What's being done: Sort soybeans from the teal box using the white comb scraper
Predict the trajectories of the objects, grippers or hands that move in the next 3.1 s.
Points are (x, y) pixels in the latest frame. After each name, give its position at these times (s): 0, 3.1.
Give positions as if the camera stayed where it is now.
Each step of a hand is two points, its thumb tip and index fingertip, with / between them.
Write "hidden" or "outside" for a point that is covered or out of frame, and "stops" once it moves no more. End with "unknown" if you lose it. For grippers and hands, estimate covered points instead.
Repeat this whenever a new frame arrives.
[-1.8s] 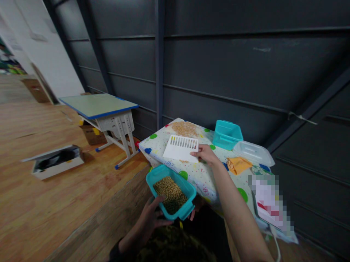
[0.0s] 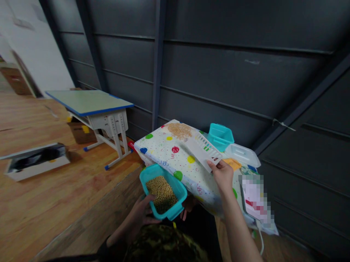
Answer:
teal box with soybeans: (163, 191) (170, 207)
white comb scraper: (203, 151) (195, 139)
left hand: (156, 196)/(156, 194) (160, 203)/(162, 203)
right hand: (208, 159)/(208, 158) (201, 144)/(202, 145)

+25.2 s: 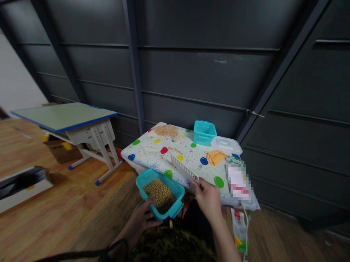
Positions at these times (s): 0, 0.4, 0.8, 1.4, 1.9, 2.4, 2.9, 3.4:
white comb scraper: (185, 169) (185, 163) (190, 152) (193, 160) (184, 169) (190, 159) (186, 150) (183, 149)
right hand: (195, 179)/(190, 182) (196, 174)/(193, 178) (199, 158)/(198, 160) (203, 167)/(201, 169) (194, 179)/(190, 181) (195, 168)/(194, 175) (190, 158)/(190, 163) (187, 157)/(187, 160)

